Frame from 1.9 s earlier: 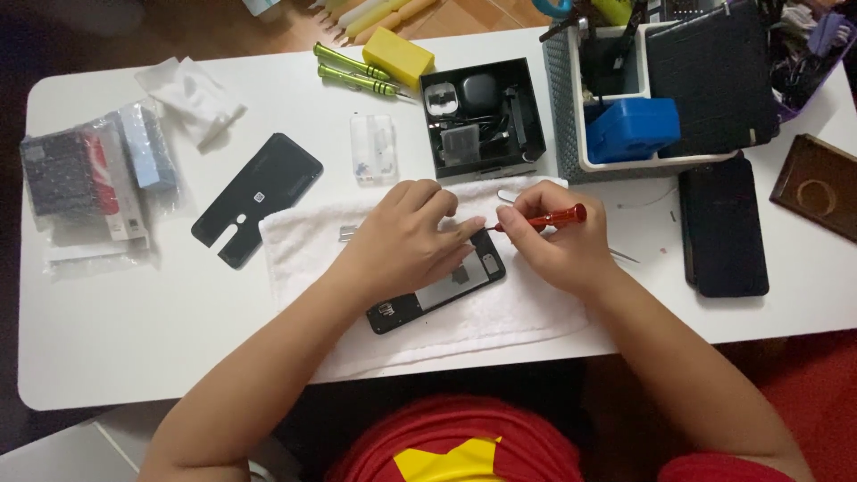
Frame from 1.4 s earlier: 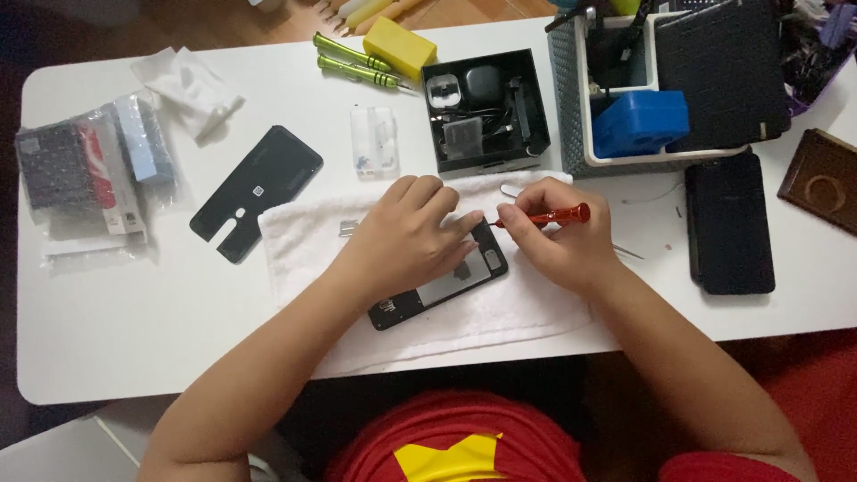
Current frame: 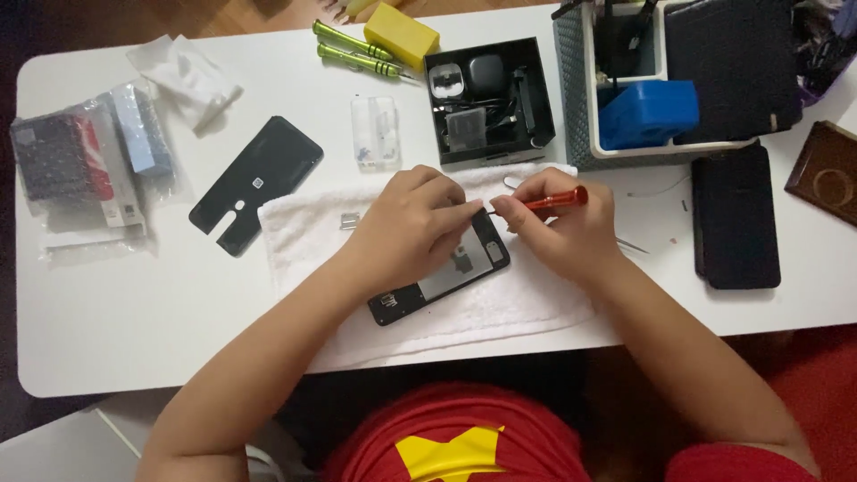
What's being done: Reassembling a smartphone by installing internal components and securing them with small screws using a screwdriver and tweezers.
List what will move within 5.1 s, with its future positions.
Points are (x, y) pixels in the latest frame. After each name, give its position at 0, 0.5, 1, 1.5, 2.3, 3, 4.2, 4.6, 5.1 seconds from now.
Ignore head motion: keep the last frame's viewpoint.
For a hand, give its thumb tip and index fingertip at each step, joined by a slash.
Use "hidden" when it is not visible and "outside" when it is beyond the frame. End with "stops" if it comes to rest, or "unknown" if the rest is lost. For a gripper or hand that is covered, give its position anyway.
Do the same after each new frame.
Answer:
red precision screwdriver: (542, 204) (536, 195) (539, 201) (541, 198) (538, 201) (497, 185) (484, 180) (481, 182) (477, 185)
left hand: (464, 222)/(479, 209) (460, 223)/(474, 211) (459, 223)/(473, 213) (460, 232)/(470, 227) (459, 233)/(467, 230) (468, 208)/(483, 200) (488, 205)/(488, 199) (472, 207)/(469, 226) (487, 203)/(490, 207)
right hand: (501, 195)/(515, 200) (491, 191)/(511, 197) (492, 191)/(510, 202) (495, 190)/(513, 199) (493, 191)/(511, 203) (470, 216)/(496, 191) (521, 206)/(481, 182) (468, 193)/(488, 192) (481, 183)/(484, 181)

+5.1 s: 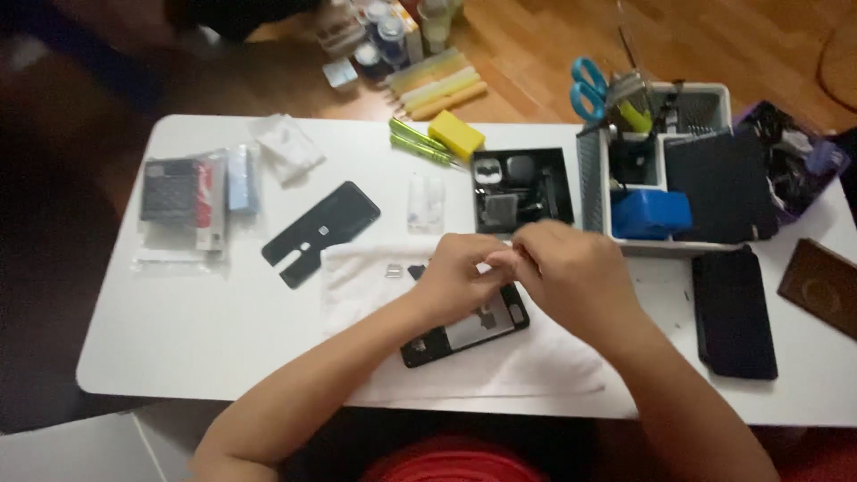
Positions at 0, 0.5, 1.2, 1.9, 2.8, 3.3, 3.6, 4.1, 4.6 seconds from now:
red precision screwdriver: (510, 252) (511, 251) (518, 256) (514, 263) (512, 268) stops
left hand: (515, 269)/(518, 272) (517, 262)/(512, 274) (419, 206)/(441, 193) (422, 210)/(432, 202) (425, 209)/(431, 206) (425, 208)/(428, 210) stops
right hand: (513, 250)/(516, 249) (507, 259)/(514, 250) (491, 258)/(498, 267) (492, 260)/(496, 272) (490, 264)/(495, 273) stops

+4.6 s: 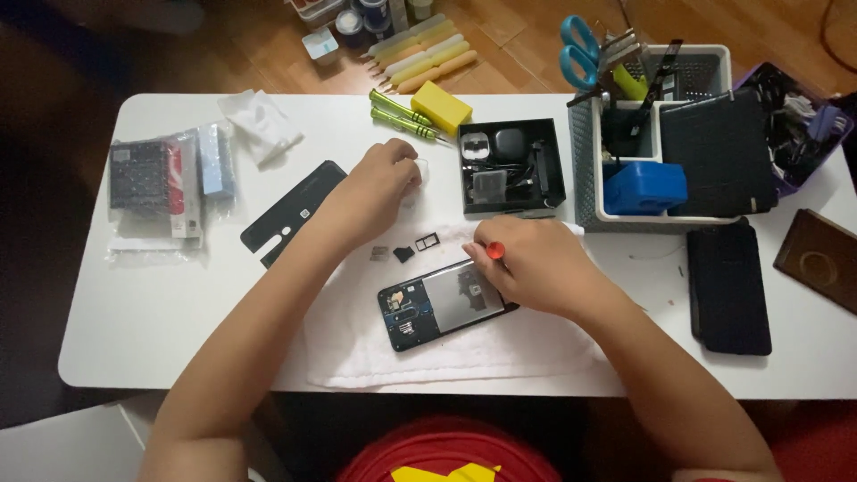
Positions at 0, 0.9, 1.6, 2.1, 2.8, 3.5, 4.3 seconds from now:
red precision screwdriver: (495, 252) (495, 254) (495, 257) (493, 259) (506, 248) (579, 269) (571, 267)
left hand: (405, 187)/(407, 187) (407, 187)/(410, 185) (410, 192)/(410, 188) (416, 182)/(413, 182) (424, 183)/(421, 184) (495, 267)/(491, 267) (488, 261)/(490, 261)
right hand: (474, 249)/(478, 254) (473, 249)/(478, 256) (473, 254)/(477, 257) (472, 253)/(477, 259) (474, 240)/(488, 251) (554, 245)/(533, 270) (542, 243)/(527, 265)

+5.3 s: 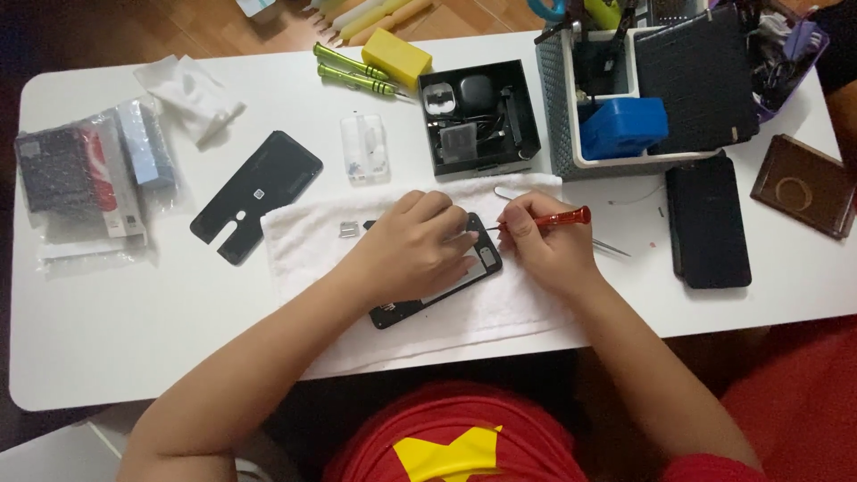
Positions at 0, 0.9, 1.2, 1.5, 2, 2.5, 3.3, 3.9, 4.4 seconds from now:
red precision screwdriver: (544, 221) (540, 225) (540, 225) (542, 226) (540, 227) (541, 226) (541, 227) (536, 228) (501, 204)
left hand: (471, 258)/(466, 242) (469, 257)/(468, 242) (469, 256)/(468, 241) (468, 257)/(466, 242) (467, 254)/(465, 243) (467, 251)/(460, 245) (467, 252)/(465, 241) (468, 242)/(469, 235) (513, 223)/(498, 202)
right hand: (505, 205)/(499, 227) (500, 208)/(495, 225) (500, 209)/(496, 228) (499, 209)/(496, 227) (499, 213)/(495, 231) (502, 212)/(496, 231) (502, 212)/(497, 232) (493, 212)/(494, 228) (475, 202)/(495, 219)

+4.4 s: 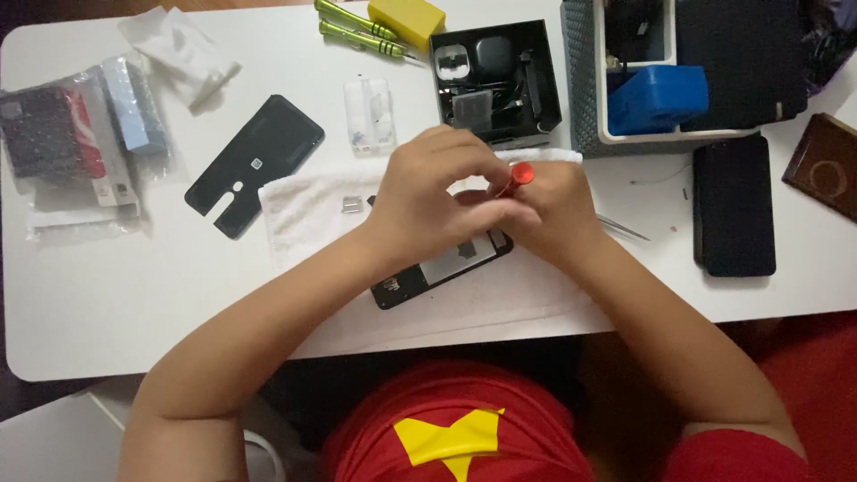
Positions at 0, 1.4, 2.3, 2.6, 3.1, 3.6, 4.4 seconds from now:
red precision screwdriver: (517, 179) hidden hidden (526, 213) (526, 205) (527, 212) (534, 219)
left hand: (531, 202)/(517, 178) (501, 185)/(494, 195) (493, 210)/(494, 215) (482, 201)/(491, 195) (364, 126)/(383, 112) (359, 131)/(375, 118) (375, 118)/(369, 118)
right hand: (489, 177)/(509, 196) (499, 185)/(539, 189) (510, 185)/(521, 195) (475, 200)/(494, 206) (485, 168)/(489, 206) (484, 175)/(487, 212) (487, 182)/(490, 216)

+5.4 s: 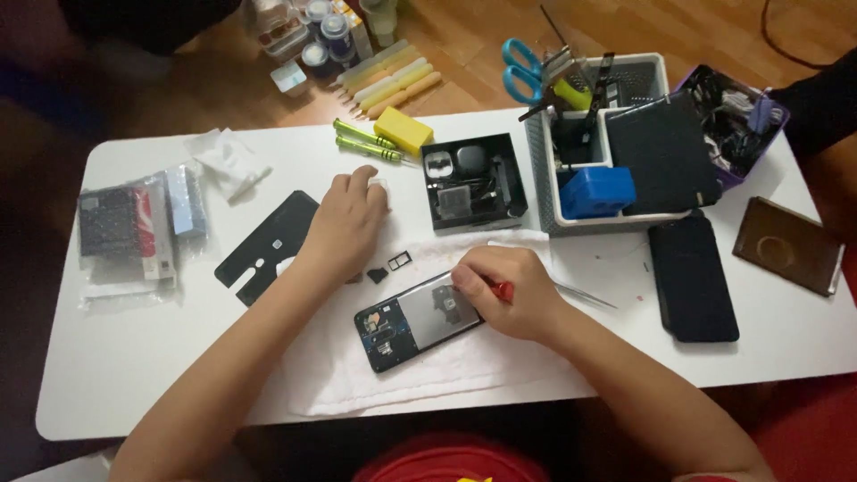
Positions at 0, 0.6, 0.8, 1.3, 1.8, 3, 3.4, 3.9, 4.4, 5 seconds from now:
red precision screwdriver: (495, 287) (526, 260) (540, 263) (530, 269) (533, 268) (525, 274) (528, 272) (533, 265) (533, 267) (524, 270)
left hand: (376, 205)/(372, 202) (473, 296)/(462, 290) (471, 288)/(462, 285) (446, 297)/(453, 297) (452, 313)/(459, 306) (461, 331)/(466, 312) (464, 335)/(468, 312) (465, 338)/(472, 300) (463, 327)/(466, 286) (460, 321)/(464, 284)
right hand: (454, 262)/(461, 290) (534, 229)/(496, 254) (555, 232)/(513, 254) (500, 248)/(503, 278) (505, 241)/(505, 277) (490, 249)/(496, 281) (496, 246)/(500, 277) (514, 235)/(510, 268) (506, 239)/(508, 269) (496, 247)/(498, 269)

